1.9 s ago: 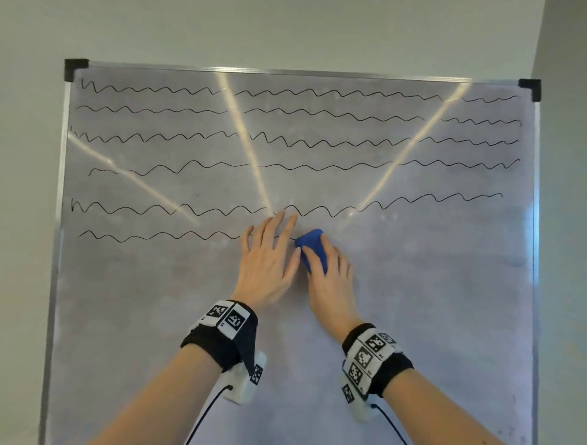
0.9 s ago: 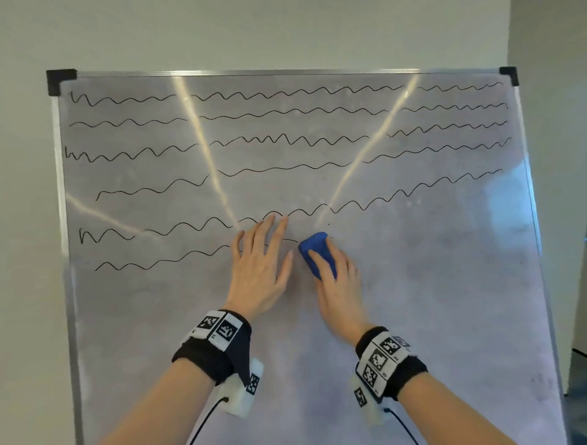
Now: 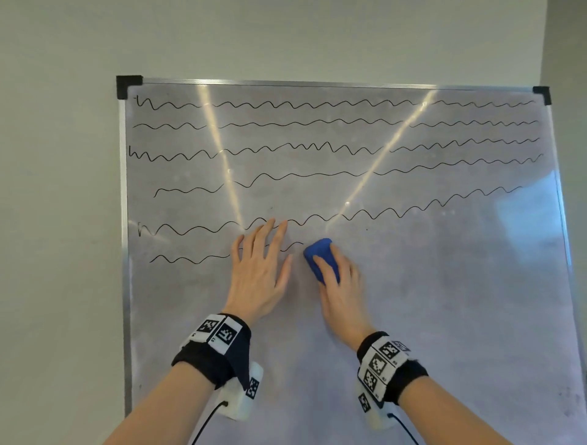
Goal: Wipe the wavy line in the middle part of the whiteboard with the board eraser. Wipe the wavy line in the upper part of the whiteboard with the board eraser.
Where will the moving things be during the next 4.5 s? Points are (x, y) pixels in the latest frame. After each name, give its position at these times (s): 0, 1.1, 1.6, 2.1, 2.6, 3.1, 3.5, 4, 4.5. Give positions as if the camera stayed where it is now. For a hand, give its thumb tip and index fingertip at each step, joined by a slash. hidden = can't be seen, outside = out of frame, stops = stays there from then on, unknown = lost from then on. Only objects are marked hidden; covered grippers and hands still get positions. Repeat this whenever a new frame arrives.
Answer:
blue board eraser: (323, 261) (337, 262) (317, 258) (303, 257) (257, 264) (223, 262) (242, 267) (247, 263) (252, 272)
left hand: (287, 256)/(281, 224) (339, 299)/(348, 272) (316, 284)/(325, 254) (302, 289)/(312, 252) (260, 292)/(266, 256) (229, 296)/(233, 255) (229, 296)/(248, 263) (237, 293)/(252, 264) (237, 301)/(254, 272)
right hand: (327, 288)/(323, 256) (362, 265)/(361, 237) (359, 267)/(361, 237) (353, 274)/(354, 243) (340, 277)/(341, 245) (303, 272)/(305, 241) (301, 263)/(305, 232) (286, 262)/(290, 230) (289, 261)/(293, 230)

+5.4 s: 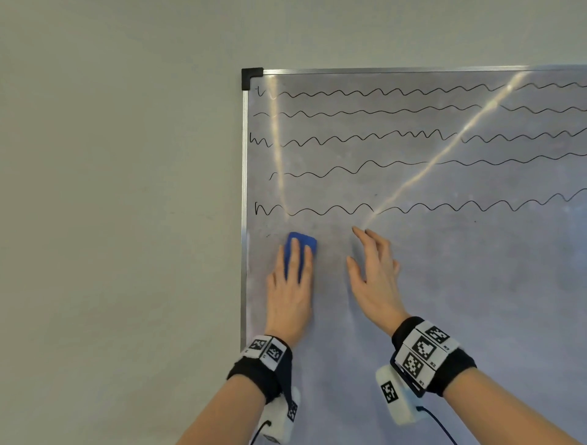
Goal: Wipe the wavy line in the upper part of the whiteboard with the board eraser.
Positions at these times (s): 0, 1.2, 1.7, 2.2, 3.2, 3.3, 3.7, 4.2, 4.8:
blue board eraser: (299, 256) (264, 215) (268, 211) (286, 222) (303, 219) (289, 210) (296, 211) (350, 225) (343, 203)
left hand: (296, 286)/(303, 250) (271, 243)/(265, 210) (277, 238)/(272, 205) (286, 251)/(288, 218) (287, 254)/(303, 216) (285, 247)/(290, 208) (290, 248)/(299, 209) (330, 255)/(349, 222) (334, 242)/(345, 201)
right hand: (351, 258)/(354, 228) (336, 255)/(340, 225) (340, 260)/(343, 230) (344, 261)/(348, 231) (369, 258)/(373, 227) (374, 259)/(378, 228) (380, 255)/(384, 224) (407, 257)/(411, 226) (432, 249)/(437, 218)

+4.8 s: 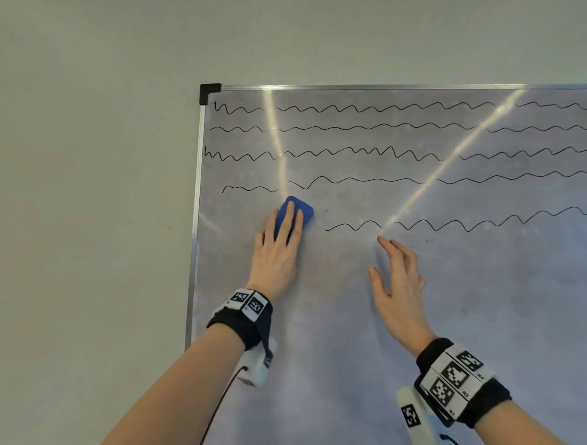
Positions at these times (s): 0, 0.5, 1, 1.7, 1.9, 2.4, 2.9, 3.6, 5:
blue board eraser: (293, 218) (315, 241) (301, 241) (309, 249) (337, 224) (314, 257) (358, 218) (366, 215) (409, 216)
left hand: (283, 257)/(295, 216) (313, 270)/(311, 230) (258, 254)/(253, 227) (289, 239)/(286, 215) (290, 244)/(287, 220) (293, 245)/(286, 220) (295, 245)/(286, 220) (295, 247)/(286, 221) (341, 244)/(334, 218)
right hand: (373, 270)/(377, 238) (346, 273)/(332, 239) (280, 253)/(286, 236) (308, 268)/(300, 250) (333, 245)/(329, 220) (327, 280)/(308, 258) (360, 238)/(352, 213) (366, 239)/(361, 210) (408, 236)/(403, 210)

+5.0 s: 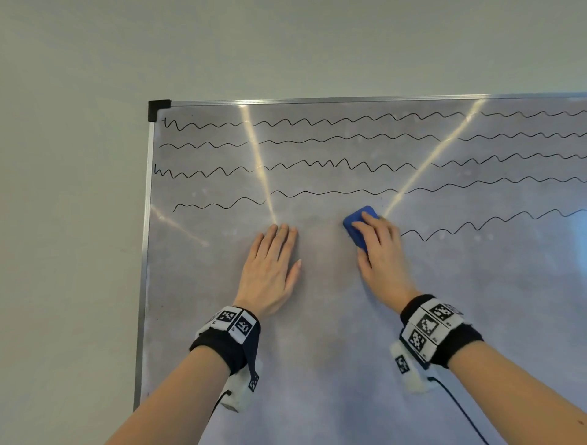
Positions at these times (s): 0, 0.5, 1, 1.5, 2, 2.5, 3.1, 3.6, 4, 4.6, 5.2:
blue board eraser: (364, 228) (344, 266) (385, 229) (381, 251) (412, 231) (420, 239) (451, 244) (448, 256) (431, 241) (501, 226) (462, 235)
left hand: (298, 260)/(291, 232) (302, 259)/(292, 232) (334, 252)/(325, 226) (340, 255)/(327, 224) (350, 249)/(338, 223) (374, 253)/(361, 225) (375, 252)/(361, 224) (376, 252)/(361, 224) (376, 252)/(362, 224) (414, 250)/(401, 223) (420, 253)/(404, 222)
right hand: (365, 248)/(358, 222) (357, 290)/(337, 264) (391, 251)/(382, 224) (391, 276)/(376, 251) (419, 257)/(409, 229) (424, 265)/(416, 236) (449, 265)/(446, 238) (443, 280)/(441, 252) (438, 263)/(426, 238) (491, 243)/(497, 218) (463, 260)/(460, 232)

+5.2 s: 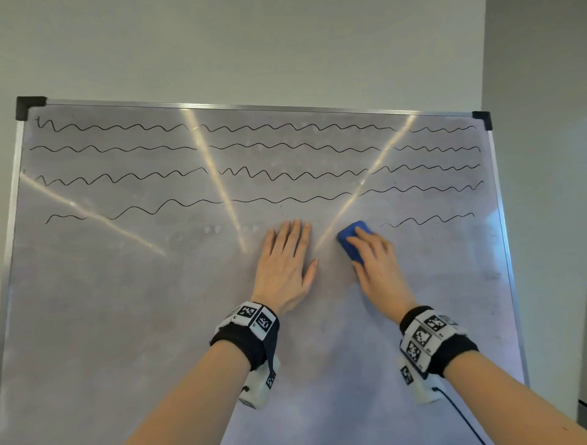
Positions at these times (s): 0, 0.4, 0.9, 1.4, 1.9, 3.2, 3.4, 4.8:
blue board eraser: (357, 241) (347, 246) (390, 238) (425, 223) (395, 248) (466, 219) (438, 241) (490, 187)
left hand: (315, 260)/(304, 230) (313, 262)/(306, 231) (345, 252)/(336, 227) (364, 243)/(349, 219) (367, 243)/(351, 218) (394, 245)/(378, 219) (416, 244)/(401, 218) (428, 240)/(408, 215)
right hand: (359, 265)/(354, 238) (347, 268)/(344, 243) (389, 258)/(388, 233) (422, 238)/(418, 217) (399, 272)/(390, 246) (463, 239)/(462, 214) (441, 267)/(436, 240) (485, 203)/(485, 181)

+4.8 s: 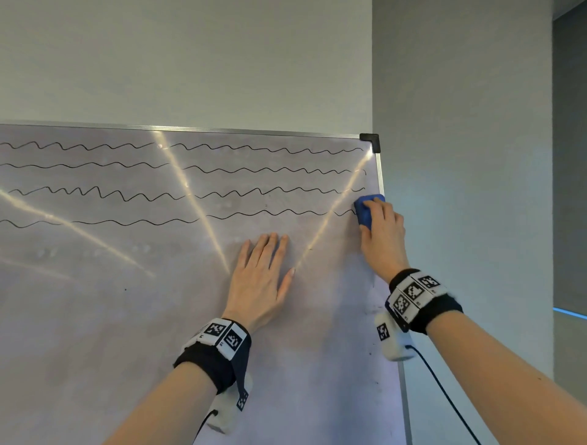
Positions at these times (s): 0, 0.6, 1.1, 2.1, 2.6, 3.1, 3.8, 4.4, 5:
blue board eraser: (371, 212) (352, 230) (344, 268) (335, 232) (323, 227) (270, 232) (287, 231) (277, 233) (259, 239)
left hand: (290, 268)/(280, 240) (291, 268)/(281, 242) (356, 292)/(346, 252) (351, 259)/(339, 223) (342, 250)/(326, 212) (290, 252)/(272, 215) (306, 254)/(288, 214) (293, 257)/(280, 217) (271, 270)/(262, 225)
right hand: (366, 228)/(367, 205) (350, 253)/(344, 226) (377, 252)/(370, 232) (379, 260)/(370, 244) (379, 260)/(369, 244) (375, 258)/(367, 244) (347, 264)/(346, 246) (336, 258)/(336, 240) (299, 266)/(303, 247)

